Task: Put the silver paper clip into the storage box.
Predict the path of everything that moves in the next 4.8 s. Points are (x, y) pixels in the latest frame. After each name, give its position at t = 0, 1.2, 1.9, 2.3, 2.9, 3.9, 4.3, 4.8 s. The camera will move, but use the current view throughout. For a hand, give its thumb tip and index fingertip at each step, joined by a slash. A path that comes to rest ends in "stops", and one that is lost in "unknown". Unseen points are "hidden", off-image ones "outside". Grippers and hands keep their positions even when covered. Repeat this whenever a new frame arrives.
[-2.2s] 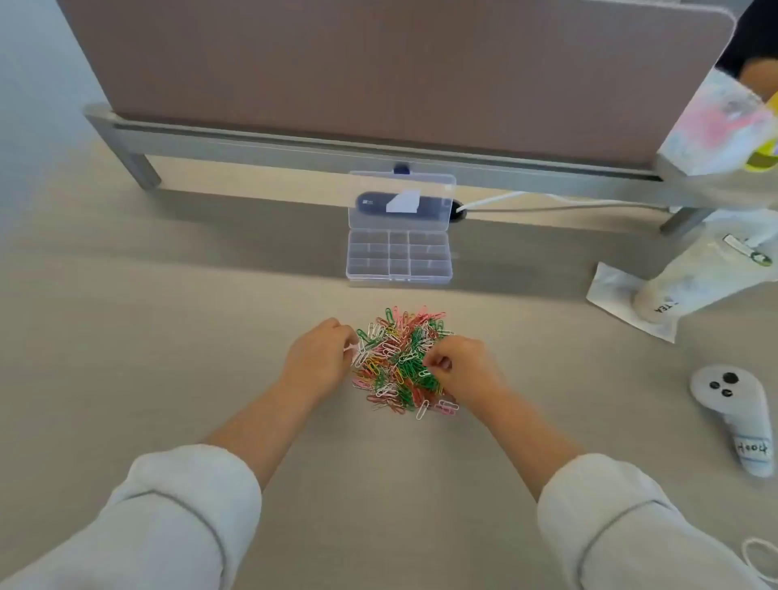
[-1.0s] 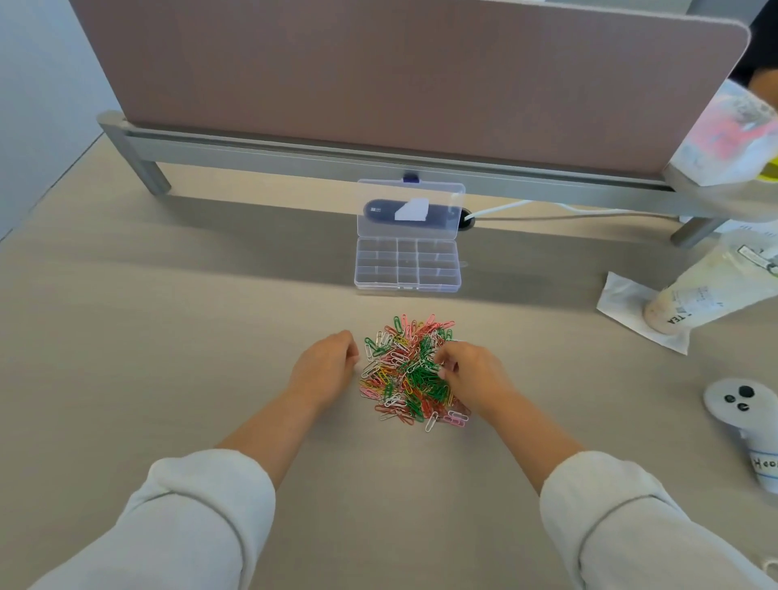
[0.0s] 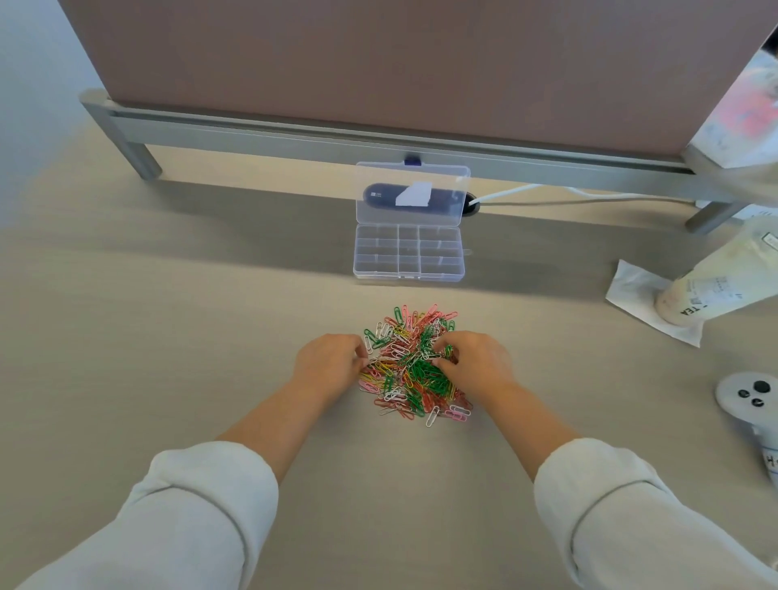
bunch of silver paper clips: (368, 355) (364, 353) (365, 351) (372, 351) (384, 349) (383, 345) (390, 341) (376, 342)
bunch of silver paper clips: hidden (418, 335) (402, 338) (411, 329) (412, 352) (426, 347) stops
left hand: (365, 348)/(363, 346) (346, 343)/(359, 346) (367, 339)/(367, 337) (362, 337)/(351, 341) (387, 342)/(388, 339) (393, 348)/(393, 332) (409, 353)/(408, 336) (390, 350)/(390, 339)
right hand: (434, 351)/(430, 341) (419, 334)/(417, 349) (402, 334)/(400, 337) (415, 329)/(408, 333) (403, 353)/(403, 349) (408, 353)/(407, 349) (406, 352)/(407, 348) (400, 360)/(408, 352)

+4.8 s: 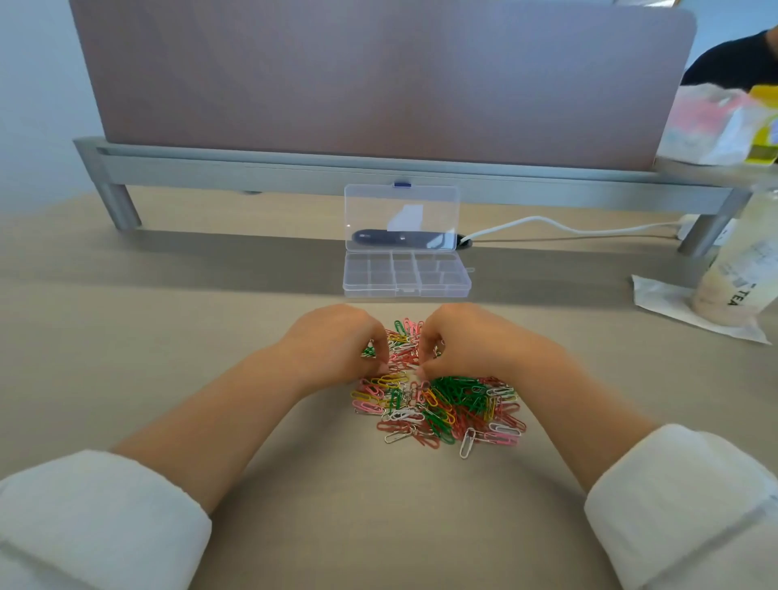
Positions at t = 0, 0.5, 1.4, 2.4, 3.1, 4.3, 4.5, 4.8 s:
bunch of silver paper clips: (374, 353) (365, 336) (348, 307) hidden hidden hidden hidden hidden
bunch of silver paper clips: (438, 348) hidden hidden (439, 319) (435, 317) (431, 327) stops
left hand: (394, 359)/(393, 350) (382, 321)/(373, 333) (365, 303)/(382, 319) (398, 323)/(377, 323) (390, 342)/(385, 337) (376, 313)/(389, 332) (399, 343)/(392, 337) (393, 334)/(384, 335)
right hand: (408, 374)/(417, 365) (416, 322)/(430, 341) (412, 314)/(429, 330) (408, 337)/(411, 333) (410, 336)/(408, 332) (402, 351)/(404, 347) (407, 354)/(407, 347) (410, 346)/(411, 344)

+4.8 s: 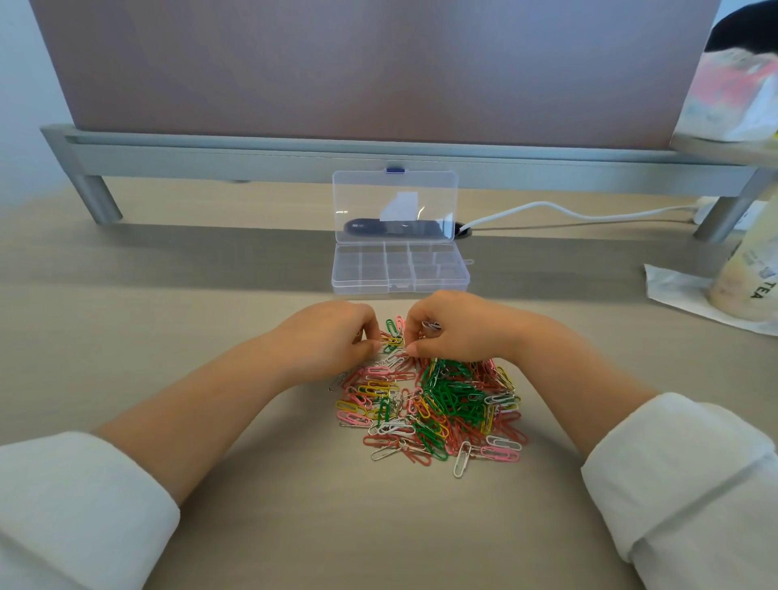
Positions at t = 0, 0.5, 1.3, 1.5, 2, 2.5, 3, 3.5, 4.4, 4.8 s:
bunch of silver paper clips: hidden (374, 315) hidden hidden hidden hidden (371, 317) (367, 324) (361, 336) (365, 342)
bunch of silver paper clips: (430, 327) (431, 327) (430, 320) (430, 319) (419, 331) (424, 337) (422, 335) (423, 303) (430, 318) (431, 316)
left hand: (384, 336)/(375, 336) (377, 313)/(391, 316) (382, 304)/(375, 328) (395, 326)/(386, 333) (379, 343)/(379, 336) (384, 327)/(373, 335) (376, 313)/(388, 322) (394, 312)/(358, 346) (382, 339)/(377, 337) (388, 353)/(391, 347)
right hand: (402, 348)/(404, 346) (409, 353)/(405, 348) (404, 312)/(421, 333) (399, 352)/(405, 344) (392, 363)/(386, 359) (401, 364)/(403, 358) (402, 365)/(400, 359) (422, 302)/(404, 310) (396, 342)/(397, 334) (410, 339)/(400, 332)

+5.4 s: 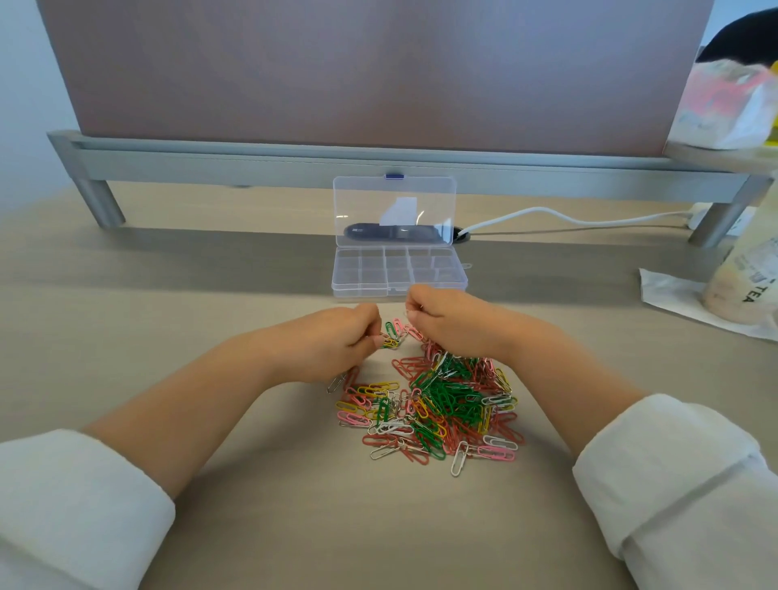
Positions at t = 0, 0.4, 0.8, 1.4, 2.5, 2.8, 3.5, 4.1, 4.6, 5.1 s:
bunch of silver paper clips: (375, 333) (383, 325) hidden hidden hidden (420, 312) (420, 313) hidden hidden (432, 315)
bunch of silver paper clips: (434, 314) (437, 310) (461, 328) (478, 324) (498, 316) (505, 322) (499, 318) stops
left hand: (386, 335)/(372, 344) (386, 328)/(393, 343) (421, 321)/(396, 354) (450, 353)/(441, 336) (441, 315)/(427, 325) (435, 306)/(423, 329) (438, 315)/(426, 330) (436, 298)/(449, 317) (463, 284)/(439, 315) (455, 329)/(454, 322)
right hand: (404, 309)/(414, 325) (434, 312)/(422, 330) (434, 364)/(429, 359) (445, 334)/(448, 340) (463, 340)/(460, 335) (477, 353)/(472, 346) (473, 325)/(472, 329) (483, 294)/(477, 309) (474, 333)/(484, 333) (486, 305)/(467, 309)

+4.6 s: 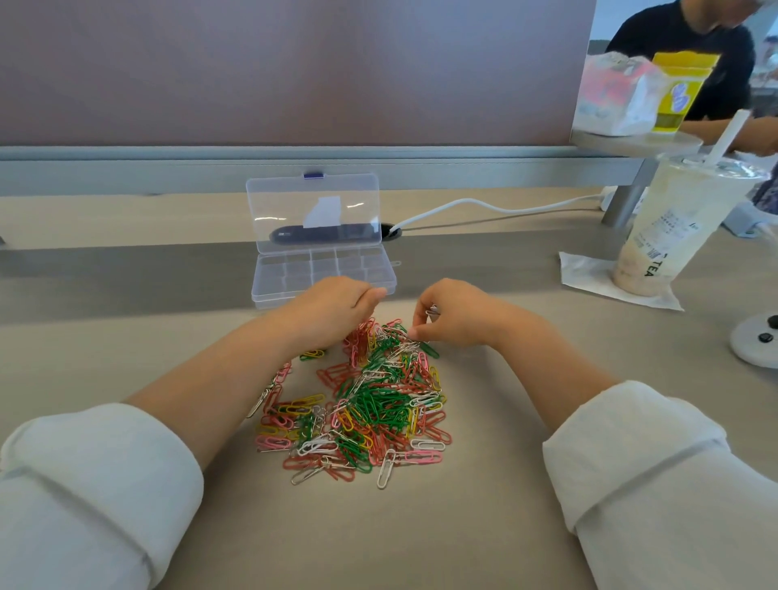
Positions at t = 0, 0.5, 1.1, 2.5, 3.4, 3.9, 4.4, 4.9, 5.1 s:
bunch of silver paper clips: hidden (359, 319) (354, 321) (358, 302) (353, 300) (351, 300) (342, 307) (345, 322) (329, 352)
bunch of silver paper clips: (433, 311) (428, 312) (423, 312) hidden (416, 287) (417, 283) (428, 308) (439, 336) (447, 356)
left hand: (386, 284)/(364, 319) (383, 331)/(384, 323) (371, 339)/(366, 326) (374, 303)/(365, 310) (382, 286)/(357, 319) (390, 317)/(388, 330) (380, 312)/(342, 336) (362, 329)/(373, 348) (370, 390)/(365, 387)
right hand: (403, 333)/(414, 330) (413, 303)/(396, 309) (394, 333)/(396, 328) (394, 297)/(395, 308) (391, 283)/(388, 298) (395, 276)/(389, 294) (386, 281)/(412, 321) (395, 372)/(411, 374) (419, 404)/(416, 398)

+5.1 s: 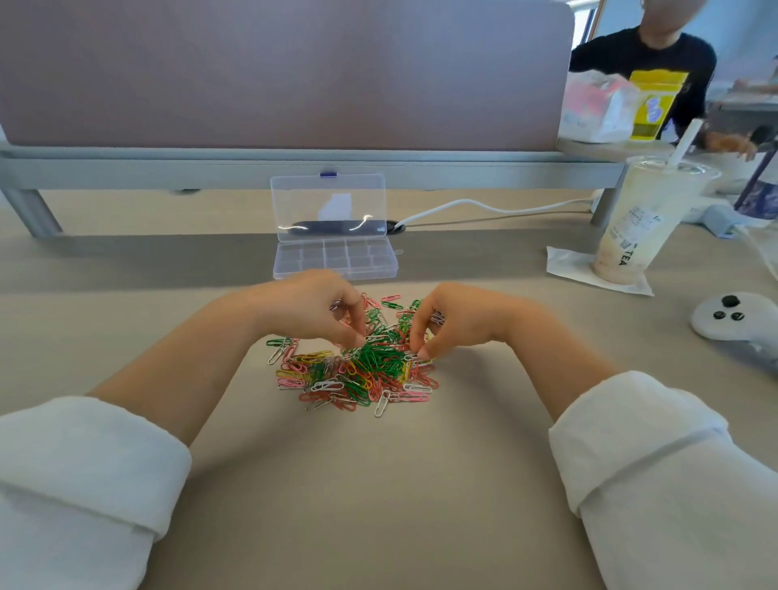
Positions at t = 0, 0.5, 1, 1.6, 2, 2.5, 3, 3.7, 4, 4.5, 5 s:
bunch of silver paper clips: (338, 310) (314, 357) (315, 358) (311, 346) (331, 354) (344, 359) (357, 364) (351, 358) hidden hidden hidden
bunch of silver paper clips: (436, 319) (431, 335) (430, 338) (427, 332) (421, 325) (428, 333) (435, 342) (430, 344) (426, 333) (436, 340) (447, 347)
left hand: (371, 343)/(367, 340) (337, 381)/(338, 372) (345, 375)/(344, 365) (339, 348)/(327, 362) (333, 337)/(327, 350) (349, 325)/(358, 357) (399, 379)/(377, 392) (376, 359)/(366, 368) (374, 343)/(364, 363) (390, 324)/(369, 357) (405, 361)/(413, 356)
right hand: (412, 359)/(409, 353) (408, 354)/(400, 349) (403, 355)/(404, 349) (393, 335)/(406, 346) (404, 322)/(397, 334) (399, 313)/(434, 340) (401, 366)/(405, 363) (408, 362)/(408, 364) (403, 337)/(409, 343) (403, 324)/(438, 346) (422, 379)/(418, 377)

